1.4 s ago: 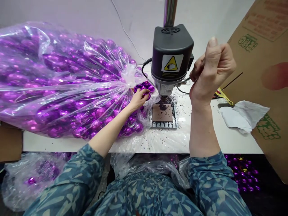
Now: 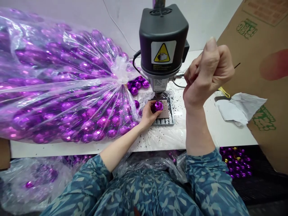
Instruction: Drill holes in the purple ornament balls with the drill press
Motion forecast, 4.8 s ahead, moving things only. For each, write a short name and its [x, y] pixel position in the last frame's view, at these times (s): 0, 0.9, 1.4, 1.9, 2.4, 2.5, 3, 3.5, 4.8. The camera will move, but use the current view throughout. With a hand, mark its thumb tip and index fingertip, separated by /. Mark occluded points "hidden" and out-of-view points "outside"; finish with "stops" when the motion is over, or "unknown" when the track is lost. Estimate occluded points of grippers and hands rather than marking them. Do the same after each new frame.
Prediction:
drill press feed lever: [182, 75] [182, 82] [182, 74] [181, 73] [182, 74] [182, 74] [183, 75] [184, 75] [181, 82]
purple ornament ball: [158, 106] [158, 106] [157, 122] hidden hidden hidden hidden hidden hidden
purple ornament ball: hidden [135, 96] [135, 96] [135, 96] [137, 95] [137, 95] [151, 108] [156, 107] [158, 106]
left hand: [161, 111]/[156, 102] [161, 111]/[156, 103] [161, 127]/[158, 120] [148, 115]/[149, 116] [138, 99]/[141, 96] [139, 96]/[141, 93] [153, 109]/[150, 103] [158, 111]/[156, 102] [161, 111]/[156, 103]
right hand: [229, 29]/[202, 71] [194, 89]/[193, 101] [221, 3]/[207, 55] [214, 24]/[204, 60] [214, 26]/[204, 61] [217, 27]/[202, 62] [221, 27]/[202, 64] [221, 30]/[204, 65] [195, 86]/[192, 99]

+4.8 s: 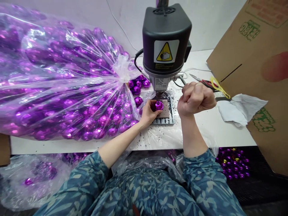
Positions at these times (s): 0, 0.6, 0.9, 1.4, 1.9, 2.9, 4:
drill press feed lever: [183, 82] [185, 74] [185, 74] [185, 73] [185, 74] [186, 74] [183, 82]
purple ornament ball: [159, 106] [156, 111] hidden hidden hidden hidden hidden
purple ornament ball: [139, 101] [139, 101] [139, 101] [141, 100] [150, 106] [159, 105] [159, 106]
left hand: [162, 111]/[157, 102] [160, 116]/[156, 109] [151, 166]/[157, 160] [139, 104]/[142, 99] [147, 99]/[148, 99] [160, 109]/[157, 101] [161, 111]/[157, 102]
right hand: [197, 86]/[193, 98] [235, 9]/[207, 58] [238, 15]/[208, 59] [230, 23]/[207, 60] [229, 26]/[206, 63] [239, 32]/[207, 65] [198, 85]/[196, 99]

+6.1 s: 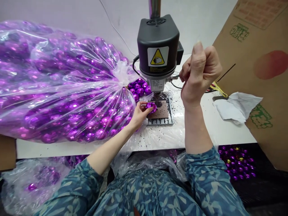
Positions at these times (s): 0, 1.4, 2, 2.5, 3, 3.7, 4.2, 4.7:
drill press feed lever: [178, 77] [176, 79] [177, 83] [176, 76] stops
purple ornament ball: [151, 107] [158, 106] [158, 106] [155, 119] hidden hidden hidden hidden
purple ornament ball: hidden hidden hidden hidden hidden [141, 99] [150, 104] [156, 104]
left hand: [153, 106]/[147, 102] [160, 111]/[155, 104] [161, 111]/[155, 104] [159, 126]/[157, 119] [145, 127]/[152, 127] [139, 96]/[140, 93] [152, 103]/[147, 101] [158, 108]/[153, 102]
right hand: [206, 44]/[193, 70] [196, 66]/[191, 91] [186, 90]/[188, 103] [197, 34]/[195, 58] [198, 33]/[196, 61] [207, 31]/[195, 62] [213, 35]/[195, 65] [202, 36]/[194, 67]

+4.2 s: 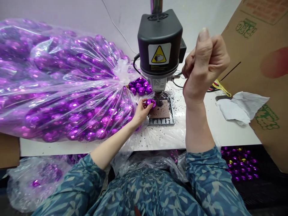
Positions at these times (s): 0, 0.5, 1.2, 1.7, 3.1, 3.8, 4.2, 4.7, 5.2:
drill press feed lever: [180, 74] [180, 74] [178, 77] [179, 81] [178, 71] [179, 73] [180, 73] [178, 76] [177, 76]
purple ornament ball: [151, 104] [157, 104] [159, 106] [159, 106] hidden hidden hidden hidden hidden
purple ornament ball: hidden hidden hidden hidden [141, 89] [151, 107] [156, 105] [158, 106] [159, 106]
left hand: [153, 103]/[148, 101] [159, 108]/[154, 102] [162, 111]/[157, 103] [162, 111]/[157, 103] [139, 96]/[144, 91] [151, 107]/[149, 102] [157, 108]/[154, 100] [160, 111]/[156, 102] [161, 111]/[157, 102]
right hand: [221, 29]/[198, 63] [208, 30]/[198, 65] [202, 60]/[197, 87] [193, 81]/[193, 96] [208, 26]/[201, 59] [212, 31]/[198, 62] [212, 32]/[199, 64] [206, 45]/[196, 78] [202, 54]/[196, 85]

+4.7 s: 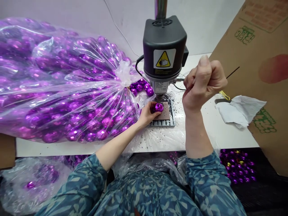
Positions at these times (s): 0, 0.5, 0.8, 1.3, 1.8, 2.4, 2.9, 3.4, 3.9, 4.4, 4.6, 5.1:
purple ornament ball: [159, 108] [159, 108] [160, 108] [160, 108] [156, 128] hidden hidden hidden hidden hidden hidden hidden
purple ornament ball: hidden hidden hidden hidden hidden [144, 90] [143, 86] [151, 111] [153, 108] [156, 106] [158, 107] [160, 107]
left hand: [160, 113]/[157, 104] [161, 113]/[158, 104] [161, 114]/[158, 104] [161, 114]/[158, 104] [158, 135]/[157, 127] [144, 95]/[148, 93] [146, 88]/[144, 82] [151, 109]/[150, 106] [154, 110]/[150, 104] [158, 111]/[153, 103] [159, 113]/[155, 104] [162, 111]/[158, 105]
right hand: [210, 53]/[198, 82] [205, 60]/[198, 89] [200, 77]/[194, 95] [193, 94]/[191, 104] [219, 43]/[203, 69] [211, 40]/[201, 70] [210, 41]/[199, 71] [212, 43]/[200, 71] [215, 45]/[201, 72] [215, 46]/[199, 73] [217, 48]/[200, 73] [219, 47]/[200, 73]

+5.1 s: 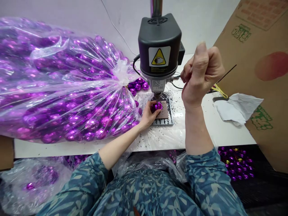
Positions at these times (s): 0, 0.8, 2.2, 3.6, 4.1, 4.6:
purple ornament ball: hidden hidden hidden [151, 106] [153, 106] [158, 107]
left hand: [160, 110]/[156, 104] [160, 110]/[155, 104] [147, 155]/[155, 153] [152, 103]/[148, 101] [155, 108]/[149, 103] [160, 112]/[156, 104]
right hand: [211, 44]/[196, 71] [194, 78]/[189, 95] [203, 36]/[197, 66] [206, 44]/[196, 70] [207, 45]/[195, 70] [209, 46]/[196, 70]

